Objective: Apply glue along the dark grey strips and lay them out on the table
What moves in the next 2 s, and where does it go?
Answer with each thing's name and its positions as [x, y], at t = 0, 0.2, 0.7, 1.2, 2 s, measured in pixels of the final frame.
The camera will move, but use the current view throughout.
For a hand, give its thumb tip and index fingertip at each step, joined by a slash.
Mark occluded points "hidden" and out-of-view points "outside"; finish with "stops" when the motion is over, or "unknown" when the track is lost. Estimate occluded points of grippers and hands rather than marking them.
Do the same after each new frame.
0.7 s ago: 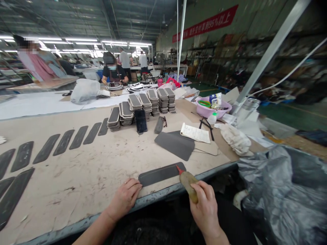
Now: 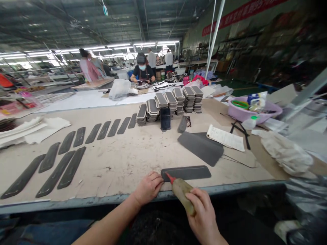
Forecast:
yellowish glue bottle with red nozzle: [182, 193] [180, 194] [194, 203] [227, 201] [227, 195]
right hand: [195, 203]/[187, 196] [193, 206]/[183, 198] [206, 216]/[198, 207] [234, 212]/[232, 203] [231, 202]/[234, 196]

